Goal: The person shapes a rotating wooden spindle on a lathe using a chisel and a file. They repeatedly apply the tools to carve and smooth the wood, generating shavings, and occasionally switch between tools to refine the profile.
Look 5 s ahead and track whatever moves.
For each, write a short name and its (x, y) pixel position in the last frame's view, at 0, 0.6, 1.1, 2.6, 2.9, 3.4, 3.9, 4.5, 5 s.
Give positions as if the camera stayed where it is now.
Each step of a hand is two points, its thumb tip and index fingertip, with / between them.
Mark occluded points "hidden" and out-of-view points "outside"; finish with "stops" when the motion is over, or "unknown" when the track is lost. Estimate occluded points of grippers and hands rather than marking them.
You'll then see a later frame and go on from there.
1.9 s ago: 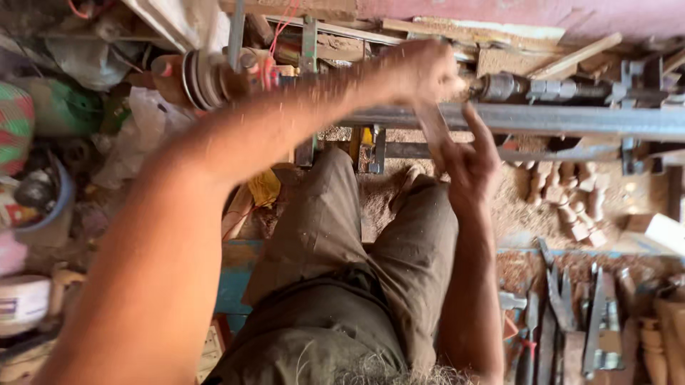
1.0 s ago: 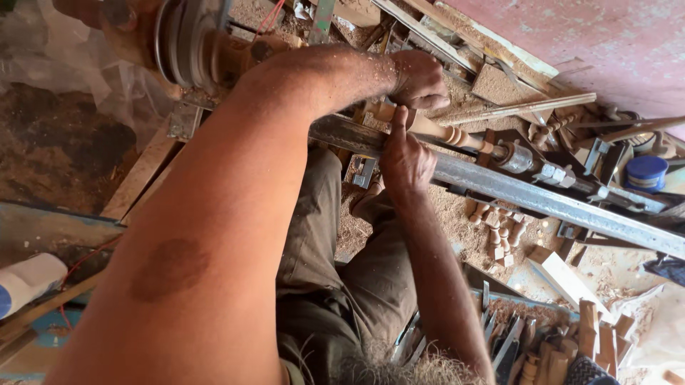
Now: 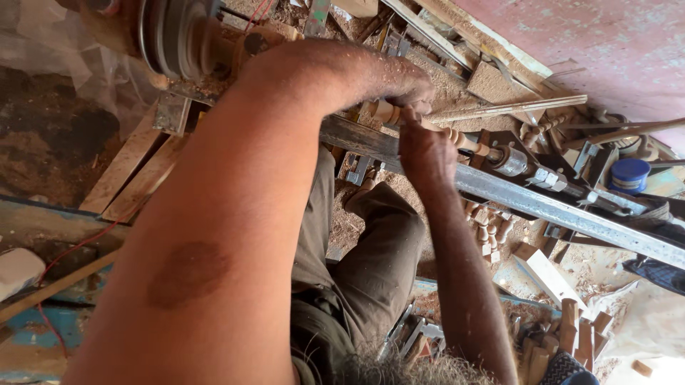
reddish-brown sandpaper strip: (405, 113) (431, 120) (436, 96) (415, 102) (424, 116) (404, 109) (414, 106) (396, 99) (425, 108)
left hand: (430, 112)/(404, 106) (404, 117)/(389, 106) (439, 99)/(425, 85) (409, 91)/(402, 87) (422, 103)/(411, 104) (394, 100)/(388, 91) (405, 102)/(391, 94) (415, 99)/(393, 96) (471, 81)/(436, 90)
right hand: (408, 128)/(406, 108) (425, 130)/(427, 114) (445, 113)/(436, 109) (416, 127)/(418, 109) (430, 132)/(434, 119) (407, 130)/(409, 112) (415, 133)/(418, 112) (397, 123)/(399, 105) (433, 135)/(438, 108)

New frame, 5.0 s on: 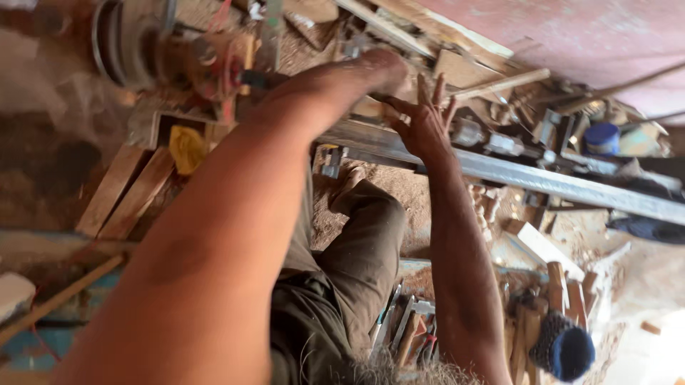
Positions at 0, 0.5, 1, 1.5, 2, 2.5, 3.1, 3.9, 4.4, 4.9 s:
reddish-brown sandpaper strip: (379, 97) (425, 115) (422, 105) (426, 108) (437, 111) (406, 110) (436, 104) (399, 103) (396, 100) (389, 104)
left hand: (417, 67)/(387, 80) (480, 91)/(446, 90) (400, 98)/(400, 93) (408, 103)/(417, 99) (464, 86)/(436, 79) (429, 107)/(406, 102) (424, 93)/(419, 87) (389, 91)/(395, 98) (380, 85)/(394, 89) (391, 99)/(380, 107)
right hand: (389, 121)/(390, 96) (431, 128)/(443, 102) (420, 131)/(420, 114) (422, 134)/(422, 113) (444, 131)/(448, 109) (407, 133)/(410, 104) (439, 128)/(440, 113) (403, 128)/(405, 110) (400, 122)/(398, 107) (392, 113)/(389, 100)

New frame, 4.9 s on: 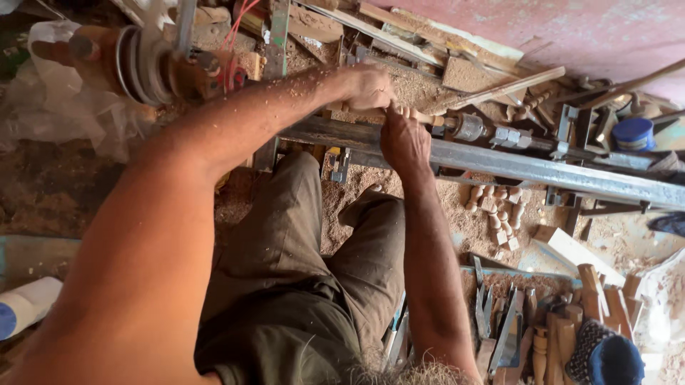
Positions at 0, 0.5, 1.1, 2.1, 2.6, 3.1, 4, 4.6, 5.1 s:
reddish-brown sandpaper strip: (389, 107) (357, 96) (359, 85) (364, 83) (373, 75) (351, 85) (364, 96) (392, 108) (366, 104)
left hand: (389, 101)/(379, 109) (379, 83)/(362, 101) (360, 73)/(352, 73) (359, 82)/(348, 78) (360, 62)/(352, 66) (344, 77)/(347, 77) (399, 93)/(365, 89) (396, 107)/(372, 103) (371, 102)/(355, 97)
right hand: (393, 115)/(389, 104) (364, 107)/(363, 100) (369, 109)/(369, 78) (364, 103)/(363, 86) (379, 95)/(382, 92) (353, 99)/(351, 87) (373, 115)/(375, 92) (392, 123)/(399, 103) (366, 127)/(365, 105)

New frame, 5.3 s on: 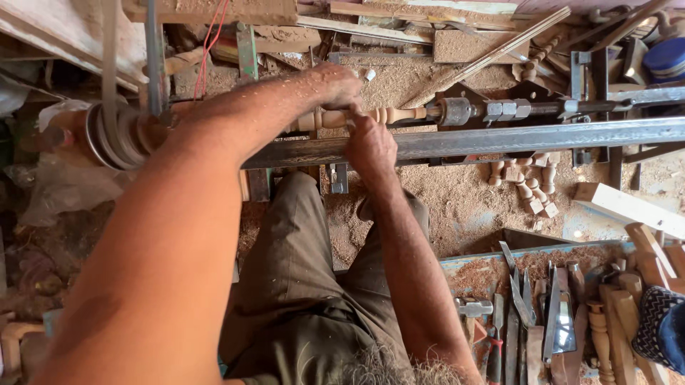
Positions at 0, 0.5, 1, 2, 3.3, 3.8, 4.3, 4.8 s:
reddish-brown sandpaper strip: (354, 111) (396, 78) (383, 103) (390, 91) (443, 342) stops
grey-brown sandpaper strip: hidden hidden hidden hidden (529, 350) (459, 308) (325, 109) (341, 110)
left hand: (364, 106)/(344, 105) (386, 76)/(375, 75) (385, 101)/(381, 95) (388, 93)/(384, 96) outside (475, 328)/(488, 294) (317, 69)/(316, 70) (366, 101)/(346, 99)
right hand: (359, 130)/(355, 107) (415, 103)/(403, 98) (392, 120)/(382, 100) (407, 120)/(390, 109) outside/(529, 380) (451, 300)/(443, 304) (336, 123)/(328, 109) (340, 132)/(342, 102)

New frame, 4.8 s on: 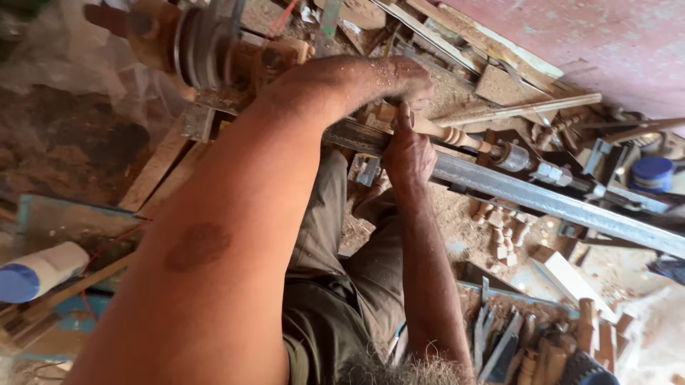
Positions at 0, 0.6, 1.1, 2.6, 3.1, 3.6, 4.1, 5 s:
grey-brown sandpaper strip: (401, 110) (411, 112) (416, 117) (421, 107) (468, 120) (452, 122) (479, 114) (433, 116)
left hand: (429, 113)/(410, 102) (422, 103)/(404, 106) (423, 105)/(408, 109) (420, 109)/(416, 87) (479, 96)/(459, 97) (444, 116)/(444, 117) (474, 98)/(472, 95) (423, 89)/(425, 105)
right hand: (391, 130)/(406, 103) (409, 132)/(414, 107) (418, 136)/(424, 109) (416, 140)/(429, 118) (461, 139)/(473, 113) (457, 148)/(455, 121) (481, 142)/(482, 121) (440, 141)/(443, 123)

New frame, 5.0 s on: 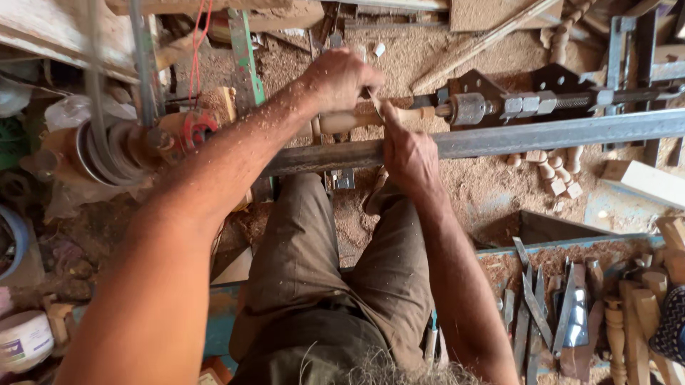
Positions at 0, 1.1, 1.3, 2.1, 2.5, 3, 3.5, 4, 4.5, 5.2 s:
grey-brown sandpaper strip: (375, 103) (363, 108) (351, 108) (337, 108) (332, 87) (325, 101) (339, 90) (336, 84) (340, 94) (354, 98)
left hand: (355, 79)/(363, 95) (348, 107)/(363, 106) (321, 111)/(339, 109) (312, 106)/(337, 102) (311, 78)/(330, 85) (311, 91)/(319, 96) (312, 85)/(312, 85) (331, 88)/(321, 83) (352, 76)/(326, 81) (346, 100)/(336, 108)
right hand: (389, 127)/(387, 106) (370, 114)/(363, 106) (354, 116)/(347, 110) (352, 119)/(344, 109) (346, 104)/(339, 114) (330, 113)/(331, 98) (345, 108)/(339, 92) (343, 112)/(329, 84) (349, 118)/(344, 91) (369, 114)/(362, 84)

